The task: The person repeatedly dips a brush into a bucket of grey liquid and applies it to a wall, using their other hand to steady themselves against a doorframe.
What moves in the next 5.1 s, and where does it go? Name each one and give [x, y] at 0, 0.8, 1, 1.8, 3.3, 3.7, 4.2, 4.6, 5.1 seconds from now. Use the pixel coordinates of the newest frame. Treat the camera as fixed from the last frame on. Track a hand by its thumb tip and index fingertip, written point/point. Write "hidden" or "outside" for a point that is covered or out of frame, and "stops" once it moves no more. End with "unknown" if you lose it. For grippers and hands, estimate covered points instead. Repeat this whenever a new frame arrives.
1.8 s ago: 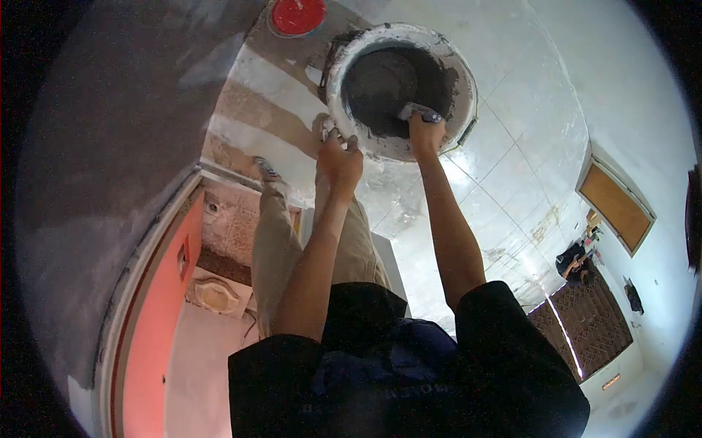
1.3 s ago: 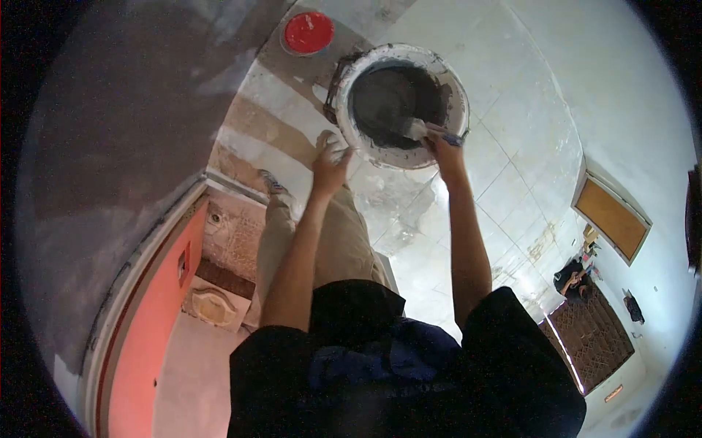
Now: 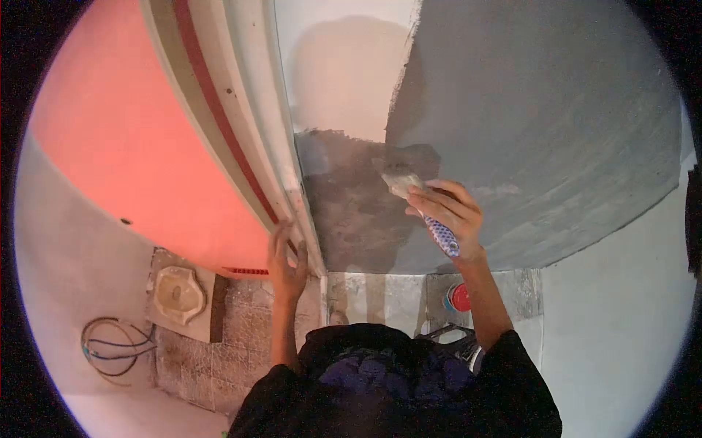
paintbrush with blue-and-white patterned handle: [420, 203] [399, 134] [388, 173] [396, 118] [385, 163] [429, 79] [425, 53] [380, 149] [390, 137]
left hand: [303, 243]/[291, 225] [310, 202]/[271, 164] [311, 202]/[270, 166] [309, 207]/[270, 166] stops
right hand: [416, 209]/[414, 197] [398, 143]/[390, 125] [389, 184]/[380, 169] [396, 129]/[387, 112] [395, 171]/[376, 158] [431, 93]/[415, 74] [426, 65]/[411, 49] [382, 157]/[374, 145] [389, 148]/[374, 134]

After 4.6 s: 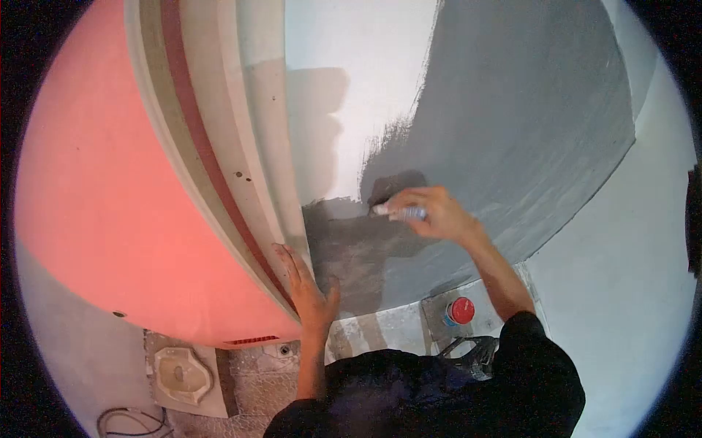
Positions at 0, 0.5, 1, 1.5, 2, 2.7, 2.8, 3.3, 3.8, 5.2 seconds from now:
paintbrush with blue-and-white patterned handle: [396, 211] [423, 207] [457, 106] [400, 136] [395, 197] [397, 208] [414, 169] [579, 211] [508, 370] [499, 368]
right hand: [399, 218]/[390, 208] [421, 215]/[412, 208] [444, 122]/[439, 100] [402, 147]/[391, 130] [401, 207]/[390, 198] [403, 216]/[392, 206] [415, 181]/[407, 170] [570, 214]/[581, 200] [512, 367]/[506, 364] [498, 368]/[500, 368]

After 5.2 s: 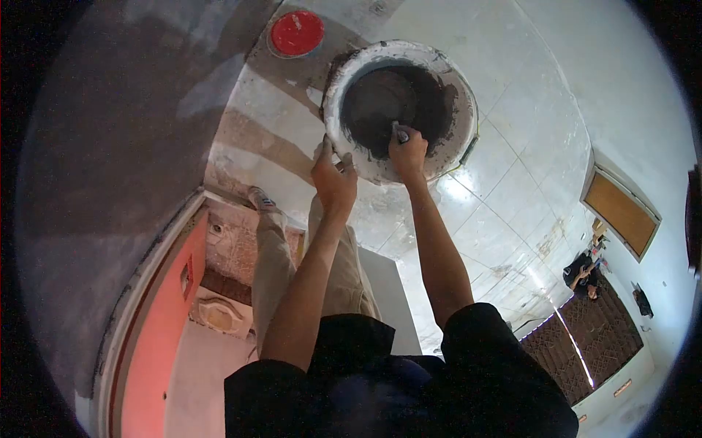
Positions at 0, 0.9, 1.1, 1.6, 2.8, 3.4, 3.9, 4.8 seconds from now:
paintbrush with blue-and-white patterned handle: [399, 131] [420, 158] [414, 146] [112, 426] hidden [111, 434] hidden [109, 417]
left hand: [348, 157]/[331, 134] [242, 280]/[228, 275] [245, 305]/[236, 301] [228, 317]/[224, 311] [99, 403]/[109, 429] [118, 404]/[110, 413] [124, 403]/[111, 409] [124, 405]/[112, 412]
right hand: [395, 135]/[401, 128] [412, 163]/[415, 159] [410, 161]/[401, 145] [141, 430]/outside unknown

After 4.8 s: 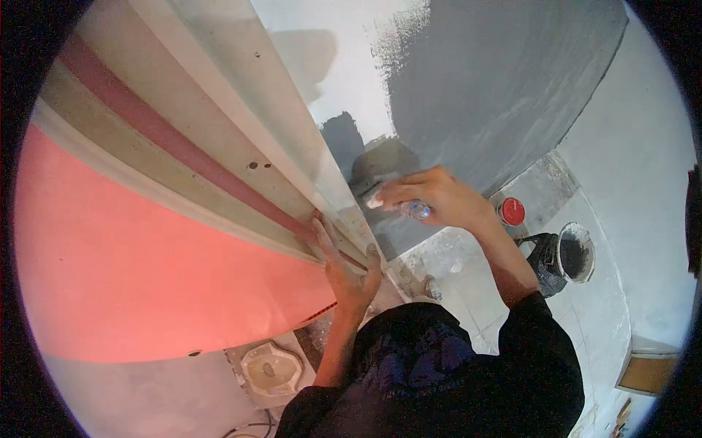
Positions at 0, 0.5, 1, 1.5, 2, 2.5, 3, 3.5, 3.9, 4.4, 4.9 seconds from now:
paintbrush with blue-and-white patterned handle: [392, 201] [406, 184] [416, 112] [421, 122] [422, 132] [439, 87] [432, 39] [369, 158] [381, 163] [409, 115] [395, 70]
left hand: [369, 248]/[315, 219] [358, 246]/[308, 221] [363, 247]/[309, 220] [360, 243]/[312, 218] [356, 245]/[308, 222] [358, 243]/[310, 221] [356, 245]/[309, 221] [353, 245]/[309, 220] [352, 247]/[315, 220] [349, 249]/[326, 217] [355, 252]/[319, 218]
right hand: [411, 210]/[383, 199] [422, 197]/[395, 186] [427, 143]/[405, 112] [433, 141]/[408, 122] [436, 149]/[415, 129] [459, 103]/[429, 87] [446, 47]/[427, 36] [389, 159]/[365, 158] [401, 164]/[383, 165] [405, 124]/[400, 109] [383, 73]/[381, 59]

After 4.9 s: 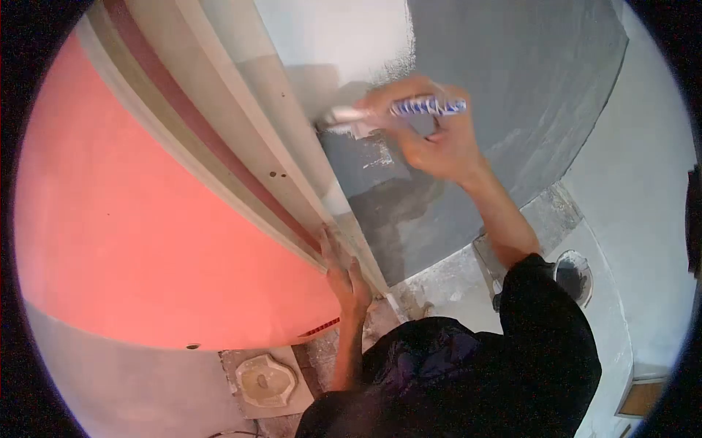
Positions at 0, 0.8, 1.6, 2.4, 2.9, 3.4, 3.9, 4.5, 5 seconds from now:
paintbrush with blue-and-white patterned handle: [378, 113] [375, 156] [512, 131] [588, 290] [569, 286] [565, 292] [590, 293] [585, 288] [533, 215]
left hand: [352, 259]/[323, 228] [352, 257]/[327, 230] [411, 293]/[414, 283] [537, 294]/[537, 283] [557, 298]/[551, 278] [558, 301]/[552, 280] [540, 284]/[533, 278] [440, 317]/[429, 309] [411, 321]/[400, 312]
right hand: [370, 115]/[369, 105] [377, 163]/[374, 152] [509, 140]/[525, 115] [586, 291]/[588, 289] [570, 291]/[568, 281] [565, 295]/[564, 290] [595, 297]/[592, 294] [583, 290]/[586, 286] [532, 229]/[538, 225]

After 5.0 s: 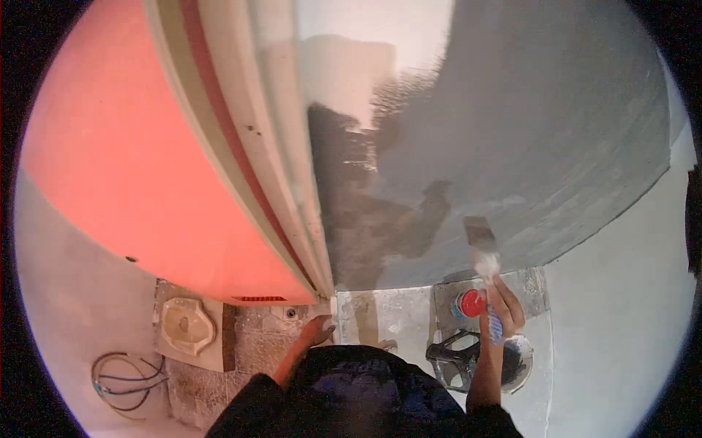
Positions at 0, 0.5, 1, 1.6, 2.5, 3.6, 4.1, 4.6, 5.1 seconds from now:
paintbrush with blue-and-white patterned handle: [488, 279] [373, 200] [371, 149] [398, 171] [392, 198] [399, 158] [368, 196] [374, 174] [375, 144]
left hand: [335, 329]/[330, 316] [292, 305]/[296, 286] [249, 276]/[243, 247] [277, 241]/[258, 192] [279, 256]/[260, 200] [278, 256]/[266, 207] [282, 255]/[271, 207] stops
right hand: [482, 293]/[489, 291] [382, 212]/[374, 196] [380, 164]/[364, 142] [396, 187]/[391, 166] [386, 211]/[381, 202] [412, 168]/[401, 156] [375, 207]/[366, 198] [377, 186]/[366, 173] [383, 160]/[362, 144]

